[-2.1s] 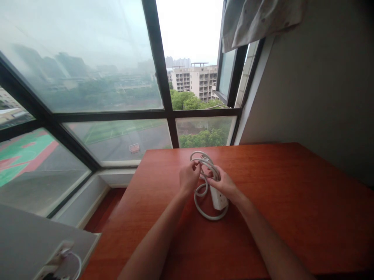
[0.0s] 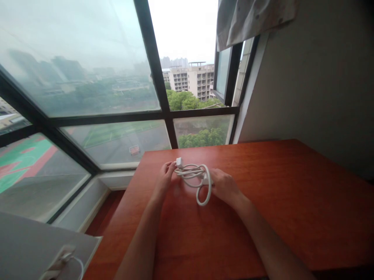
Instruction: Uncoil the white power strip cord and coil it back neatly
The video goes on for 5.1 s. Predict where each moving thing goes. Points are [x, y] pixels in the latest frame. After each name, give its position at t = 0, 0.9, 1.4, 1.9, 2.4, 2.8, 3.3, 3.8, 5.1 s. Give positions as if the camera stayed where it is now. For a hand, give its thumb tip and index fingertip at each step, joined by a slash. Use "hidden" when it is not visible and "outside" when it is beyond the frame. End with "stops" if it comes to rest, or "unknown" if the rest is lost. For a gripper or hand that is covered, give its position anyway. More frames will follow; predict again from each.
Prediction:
white power strip with cord: [198, 177] [192, 184] [195, 180] [198, 176] [206, 170] [200, 169] [196, 168] [175, 164] [169, 165]
left hand: [175, 164]/[176, 165] [171, 167]/[165, 166] [162, 167]/[156, 167] [168, 170]/[164, 171] [217, 183]/[215, 170] [198, 183]/[201, 172] [193, 188]/[190, 175] [168, 175]/[165, 173] [203, 182]/[204, 180]
right hand: [207, 183]/[203, 171] [202, 203]/[198, 191] [219, 187]/[212, 176] [220, 181]/[218, 168] [218, 180]/[215, 168] [215, 180]/[208, 169] [214, 179]/[210, 166] [215, 179]/[210, 167] [211, 180]/[208, 175]

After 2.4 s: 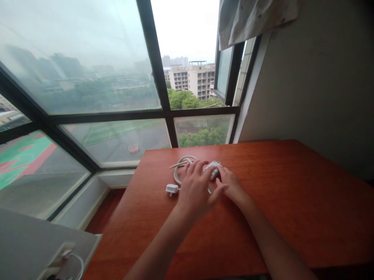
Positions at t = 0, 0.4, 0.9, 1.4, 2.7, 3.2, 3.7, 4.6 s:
white power strip with cord: [206, 169] [200, 169] [196, 167] [175, 163] [169, 163] stops
left hand: [217, 182]/[215, 169] [198, 182]/[201, 171] [193, 187]/[190, 174] [168, 174]/[165, 172] [202, 181]/[204, 179] stops
right hand: [218, 179]/[215, 167] [214, 180]/[208, 168] [214, 178]/[210, 165] [215, 178]/[210, 166] [211, 179]/[208, 174] stops

